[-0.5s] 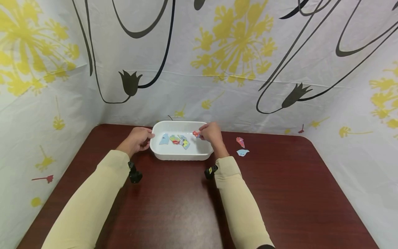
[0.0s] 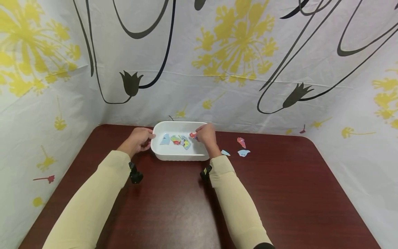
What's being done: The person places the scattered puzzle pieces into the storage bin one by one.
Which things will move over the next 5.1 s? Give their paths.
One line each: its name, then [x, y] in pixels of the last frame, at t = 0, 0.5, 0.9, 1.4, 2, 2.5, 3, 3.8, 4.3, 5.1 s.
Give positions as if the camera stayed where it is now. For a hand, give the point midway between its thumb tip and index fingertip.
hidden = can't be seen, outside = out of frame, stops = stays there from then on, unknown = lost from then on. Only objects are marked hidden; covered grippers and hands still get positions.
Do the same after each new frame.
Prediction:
right hand: [201, 134] [199, 136] [201, 136] [204, 133] [219, 126] [235, 131] [242, 142] [246, 151] stops

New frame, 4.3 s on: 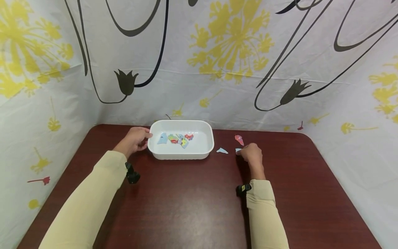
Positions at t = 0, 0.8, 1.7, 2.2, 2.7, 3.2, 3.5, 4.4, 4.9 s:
wide light blue puzzle piece: [239, 151] [238, 150] [229, 137] [221, 130] [210, 128] [200, 133] [197, 137] [195, 140] [196, 140]
right hand: [243, 153] [242, 151] [234, 129] [229, 127] [216, 126] [206, 131] [205, 135] [204, 134] [219, 125]

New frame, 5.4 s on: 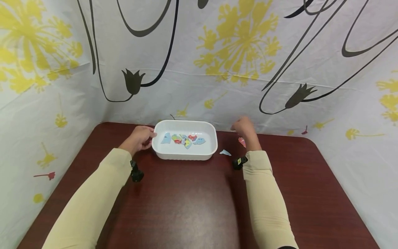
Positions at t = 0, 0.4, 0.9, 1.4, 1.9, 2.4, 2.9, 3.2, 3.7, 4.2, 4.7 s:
long pink puzzle piece: [242, 142] [242, 142] [241, 141] [240, 141] [239, 139] [236, 131] [226, 128] [218, 129] [206, 131] [194, 135] [182, 140]
right hand: [236, 129] [244, 134] [249, 139] [249, 144] [249, 140] [243, 130] [233, 126] [226, 127] [215, 132] [203, 136] [192, 141]

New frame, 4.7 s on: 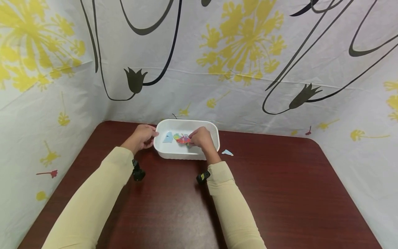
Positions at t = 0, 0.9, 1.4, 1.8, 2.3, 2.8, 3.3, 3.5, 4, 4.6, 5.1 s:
long pink puzzle piece: [184, 140] [170, 146] stops
right hand: [194, 141] [179, 144] [178, 143] [179, 142] [193, 134] [216, 131] [231, 137] [232, 142] [231, 151] stops

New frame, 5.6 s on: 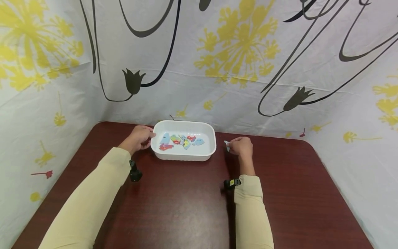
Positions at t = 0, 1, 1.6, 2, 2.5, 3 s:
triangular light blue puzzle piece: [227, 145] [208, 135] [191, 141] [183, 144] [179, 146] [180, 147]
right hand: [232, 144] [211, 133] [195, 140] [188, 143] stops

